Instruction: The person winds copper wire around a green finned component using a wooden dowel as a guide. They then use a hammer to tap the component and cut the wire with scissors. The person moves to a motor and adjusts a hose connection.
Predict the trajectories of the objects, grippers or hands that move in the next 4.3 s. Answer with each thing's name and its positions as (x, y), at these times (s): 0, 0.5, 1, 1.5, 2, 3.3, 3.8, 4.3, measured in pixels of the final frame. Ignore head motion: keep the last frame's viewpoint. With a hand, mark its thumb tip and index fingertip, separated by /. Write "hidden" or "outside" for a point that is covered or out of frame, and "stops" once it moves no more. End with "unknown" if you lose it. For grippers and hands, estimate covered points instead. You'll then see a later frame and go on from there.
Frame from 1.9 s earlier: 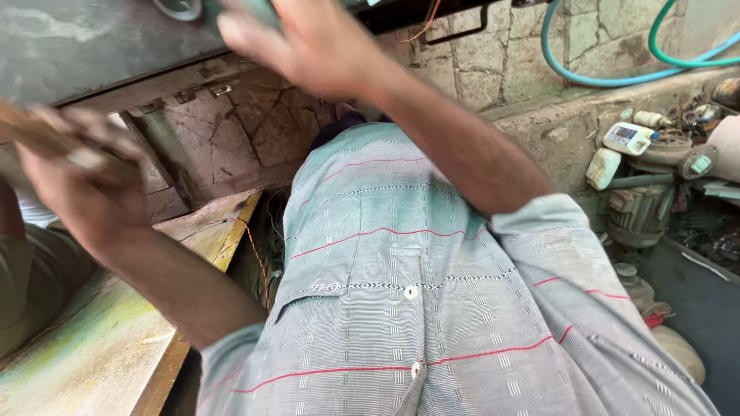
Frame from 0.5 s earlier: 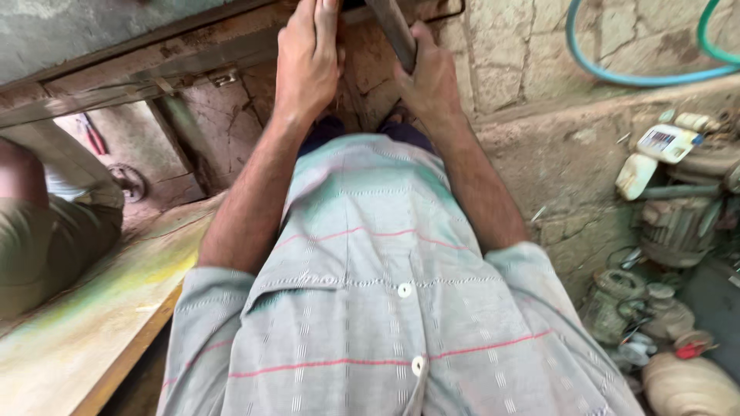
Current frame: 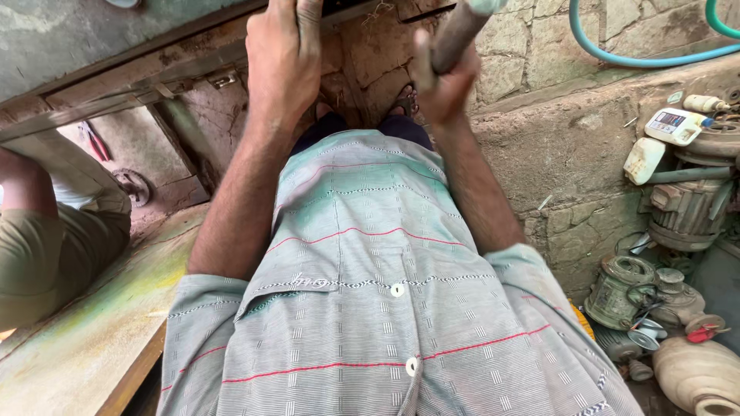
wooden stick with dark end: (313, 19) (313, 24) (290, 39) (277, 73) (296, 55) (305, 57) stops
metal pipe: (456, 37) (439, 39) (478, 31) outside outside outside outside (499, 11)
left hand: outside (298, 39)/(309, 65) (285, 62)/(311, 75) (304, 102)/(298, 106) (305, 93)/(299, 91) (315, 96)/(310, 94) (315, 95)/(310, 94) (319, 89)/(313, 92)
right hand: (415, 37)/(424, 30) (418, 59)/(424, 51) (434, 65)/(448, 57) outside outside outside outside (464, 46)/(470, 43)

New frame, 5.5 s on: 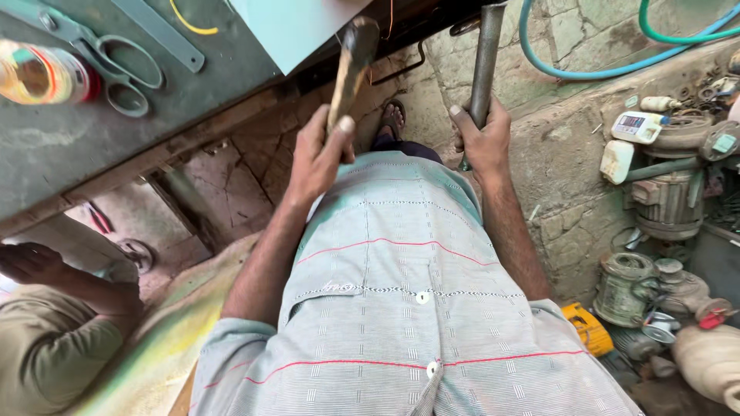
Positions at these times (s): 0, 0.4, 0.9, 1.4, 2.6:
wooden stick with dark end: (347, 83) (324, 51) (328, 48) (342, 50) (247, 101)
metal pipe: (483, 72) (459, 68) (466, 118) (432, 76) (429, 111)
left hand: (349, 119)/(348, 127) (334, 71)/(338, 89) (336, 66)/(335, 92) (348, 75)/(346, 93) (260, 132)/(270, 147)
right hand: (454, 110)/(464, 113) (438, 114)/(448, 113) (427, 99)/(431, 92) (426, 99)/(434, 100) (424, 132)/(433, 127)

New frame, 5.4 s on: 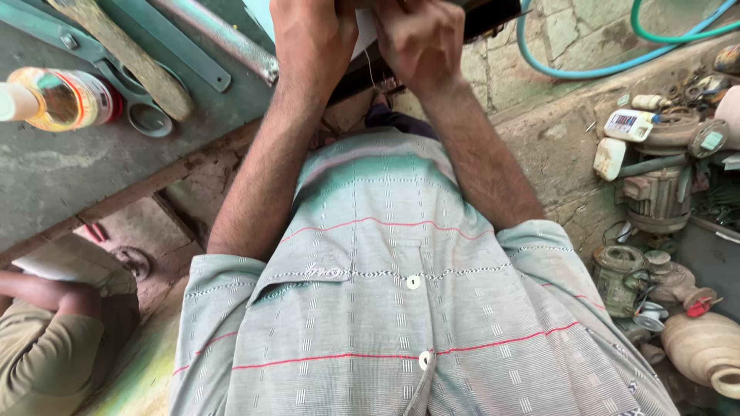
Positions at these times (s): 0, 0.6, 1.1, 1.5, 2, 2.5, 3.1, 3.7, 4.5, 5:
green finned motor housing: hidden outside outside outside (416, 37) (403, 58) (394, 36) stops
thin copper wire: hidden hidden hidden hidden hidden hidden (409, 76) (399, 93) (414, 27) hidden
right hand: (380, 3)/outside (386, 19)/(393, 24) (412, 28)/(417, 31) (512, 6)/(505, 3) (489, 37)/(472, 33) (471, 62)/(462, 42) (579, 37)/(568, 31) (420, 39)/(418, 28) (438, 46)/(439, 33) (461, 45)/(455, 5)

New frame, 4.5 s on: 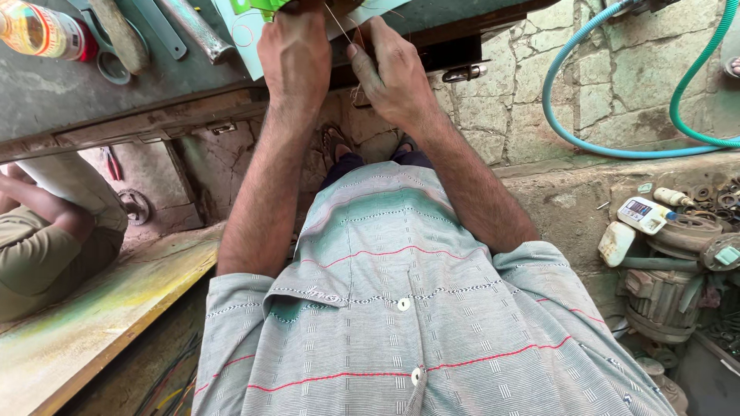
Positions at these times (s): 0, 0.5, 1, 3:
left hand: (305, 21)/(308, 21) (312, 31)/(315, 17) (325, 12)/(314, 28) (277, 2)/(291, 26)
right hand: (353, 49)/(359, 39) (367, 52)/(365, 13) (366, 65)/(350, 18) (331, 57)/(328, 58)

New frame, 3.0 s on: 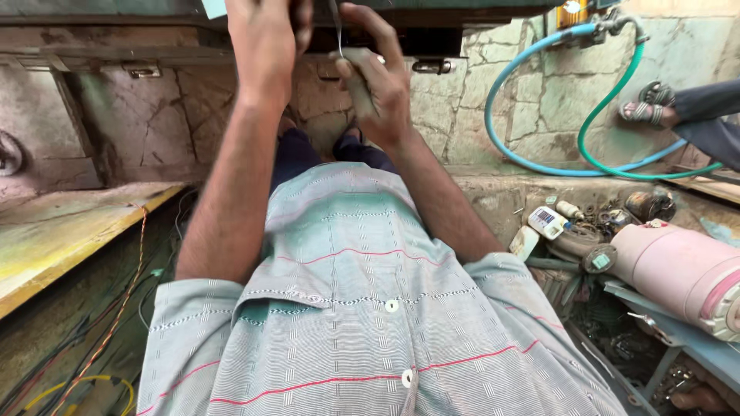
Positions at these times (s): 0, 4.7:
left hand: outside/(300, 15) (295, 11)/(305, 6)
right hand: (348, 63)/(341, 62) outside

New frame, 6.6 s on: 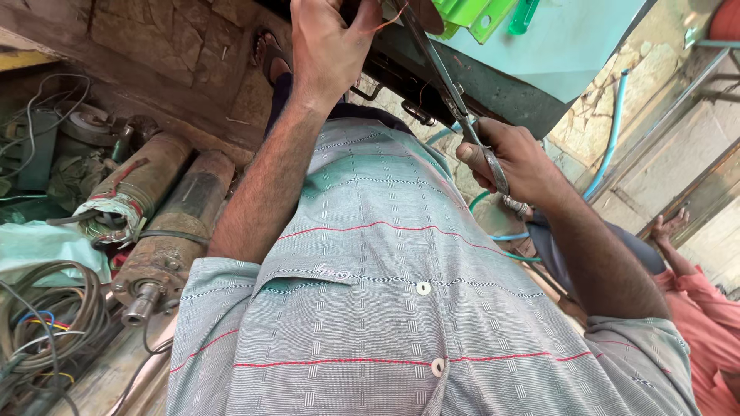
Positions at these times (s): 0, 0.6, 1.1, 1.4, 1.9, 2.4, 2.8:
large steel scissors with dark handles: (459, 110) (451, 110) (446, 110) (474, 155) (615, 20) outside outside
thin copper wire: (391, 20) (371, 19) (373, 33) (361, 50) (361, 50) hidden hidden
left hand: outside/(370, 17) outside (368, 9)/(373, 11) (316, 63)/(318, 65) (256, 115)/(265, 95) unknown
right hand: (457, 147)/(479, 160) (445, 143)/(475, 160) (445, 149)/(470, 161) (503, 206)/(514, 192) (594, 60)/(597, 90) (589, 66)/(616, 49) (486, 185)/(489, 187)

